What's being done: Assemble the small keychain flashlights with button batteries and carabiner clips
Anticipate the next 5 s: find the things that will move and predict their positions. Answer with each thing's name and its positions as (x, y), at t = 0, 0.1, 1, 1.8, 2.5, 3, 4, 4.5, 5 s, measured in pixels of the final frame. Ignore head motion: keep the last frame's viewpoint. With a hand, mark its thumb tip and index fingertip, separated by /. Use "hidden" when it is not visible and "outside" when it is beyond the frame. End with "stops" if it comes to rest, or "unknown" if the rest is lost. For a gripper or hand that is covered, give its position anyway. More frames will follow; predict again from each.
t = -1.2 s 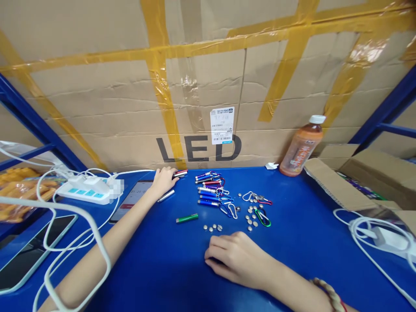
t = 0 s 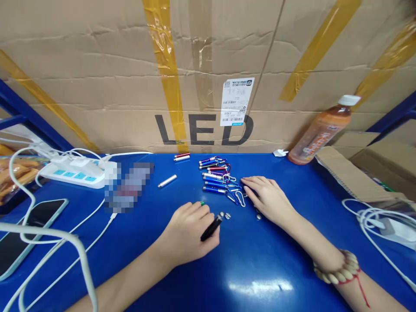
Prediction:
black flashlight body: (211, 228) (213, 234) (181, 186) (216, 217) (206, 206) stops
black end cap: (245, 194) (245, 194) (245, 194) (245, 194) (245, 194) (243, 191) (229, 221) stops
silver button battery: hidden hidden (245, 190) (223, 215) (211, 202) stops
left hand: (214, 223)/(207, 232) (218, 228)/(209, 234) (175, 189)/(178, 188) (216, 218)/(220, 218) (208, 207)/(210, 208) stops
right hand: (247, 187)/(239, 182) (248, 186)/(243, 185) (249, 192)/(243, 187) (225, 218)/(224, 218) (266, 180)/(265, 175) (247, 190)/(247, 190) (237, 219)/(234, 218) (266, 186)/(267, 183) (271, 189)/(269, 185)

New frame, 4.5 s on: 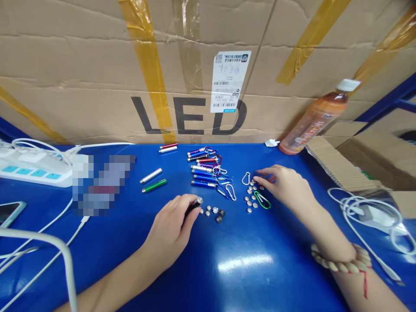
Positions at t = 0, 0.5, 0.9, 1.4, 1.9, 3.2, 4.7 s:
right hand: (257, 178)/(258, 174) (262, 181)/(260, 177) (226, 217)/(221, 206) (212, 224)/(206, 208) (213, 215)/(208, 214) (209, 222)/(205, 211) (258, 175)/(251, 169)

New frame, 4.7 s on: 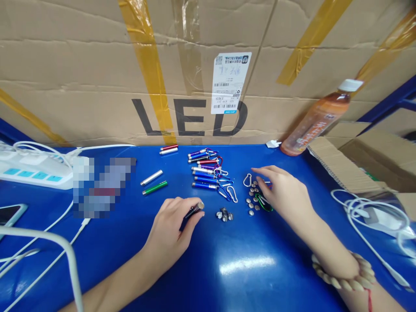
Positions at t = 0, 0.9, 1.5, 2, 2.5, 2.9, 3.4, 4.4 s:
black flashlight body: (193, 211) (192, 212) (193, 214) (194, 214) (197, 213) (197, 213) (204, 217) (206, 225)
silver button battery: hidden hidden hidden (224, 213) (228, 198) (248, 173) (216, 219) (217, 226)
left hand: (199, 211)/(202, 208) (198, 210)/(202, 207) (200, 212)/(204, 210) (202, 213)/(205, 211) (203, 215)/(206, 211) (203, 213)/(208, 211) (203, 218)/(213, 217) (206, 227)/(215, 228)
right hand: (259, 177)/(252, 171) (260, 175)/(255, 169) (230, 215)/(225, 202) (225, 221)/(219, 208) (229, 201)/(225, 198) (249, 176)/(244, 170) (217, 221)/(218, 219) (218, 225)/(219, 235)

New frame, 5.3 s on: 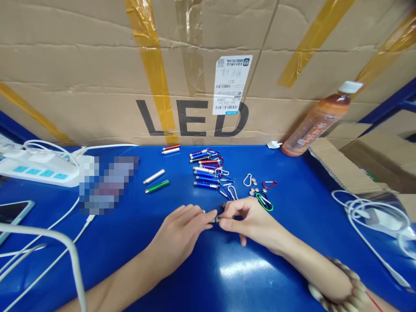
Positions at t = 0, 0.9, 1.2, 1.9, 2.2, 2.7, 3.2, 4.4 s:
black flashlight body: (209, 220) (209, 226) (210, 227) (197, 210) (197, 211) (201, 213) (203, 216) (206, 218)
silver button battery: hidden hidden hidden hidden (223, 205) (223, 212) (216, 214) (214, 216)
left hand: (209, 222)/(218, 214) (208, 225)/(212, 233) (208, 225)/(215, 227) (200, 210)/(205, 203) (202, 211)/(207, 204) (204, 215)/(211, 210) (207, 217)/(215, 218) (207, 218)/(219, 213)
right hand: (215, 231)/(223, 228) (216, 226)/(222, 235) (209, 236)/(227, 235) (219, 212)/(220, 207) (226, 208)/(220, 203) (223, 216)/(216, 209) (217, 220)/(218, 214) (214, 219)/(218, 218)

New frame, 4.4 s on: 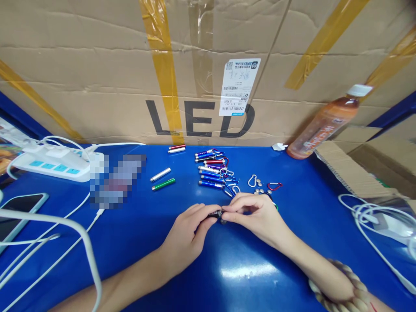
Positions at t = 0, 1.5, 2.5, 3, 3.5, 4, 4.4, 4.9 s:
black flashlight body: (212, 215) (213, 217) (215, 224) (213, 221) (214, 222) (208, 218) (207, 217) (211, 217)
silver button battery: (220, 213) (222, 217) (225, 224) (222, 221) (223, 222) (221, 220) hidden hidden
left hand: (213, 215)/(225, 211) (214, 218)/(224, 213) (214, 222)/(223, 228) (212, 220)/(218, 219) (209, 220)/(223, 216) (207, 218)/(223, 213) (209, 220)/(226, 212) (214, 217)/(225, 215)
right hand: (221, 217)/(224, 215) (220, 224)/(233, 226) (225, 224)/(227, 233) (218, 226)/(229, 228) (219, 226)/(231, 230) (216, 227)/(228, 230) (219, 227)/(227, 228) (226, 219)/(222, 224)

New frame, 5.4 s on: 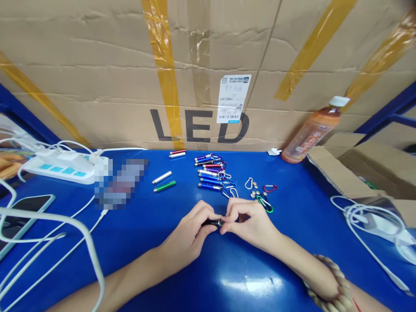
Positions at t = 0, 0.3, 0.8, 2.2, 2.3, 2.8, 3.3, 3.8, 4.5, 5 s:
black flashlight body: (211, 222) (210, 218) (200, 205) (201, 208) (202, 207) (205, 211) (209, 213) (214, 220) (212, 217) (211, 221)
silver button battery: hidden hidden hidden (229, 201) (229, 195) (239, 186) (223, 205) (223, 218) (220, 216) (220, 221)
left hand: (212, 221)/(220, 226) (209, 217)/(218, 221) (203, 205)/(211, 202) (206, 205)/(213, 198) (207, 206)/(216, 202) (210, 209)/(220, 209) (211, 214)/(219, 212) (215, 221)/(228, 218) (210, 215)/(222, 217) (210, 221)/(214, 230)
right hand: (215, 229)/(230, 232) (210, 223)/(226, 224) (222, 212)/(223, 213) (229, 205)/(222, 197) (230, 198)/(221, 193) (239, 186)/(238, 185) (225, 206)/(228, 207) (221, 223)/(221, 207) (228, 218)/(220, 215) (223, 221)/(222, 229)

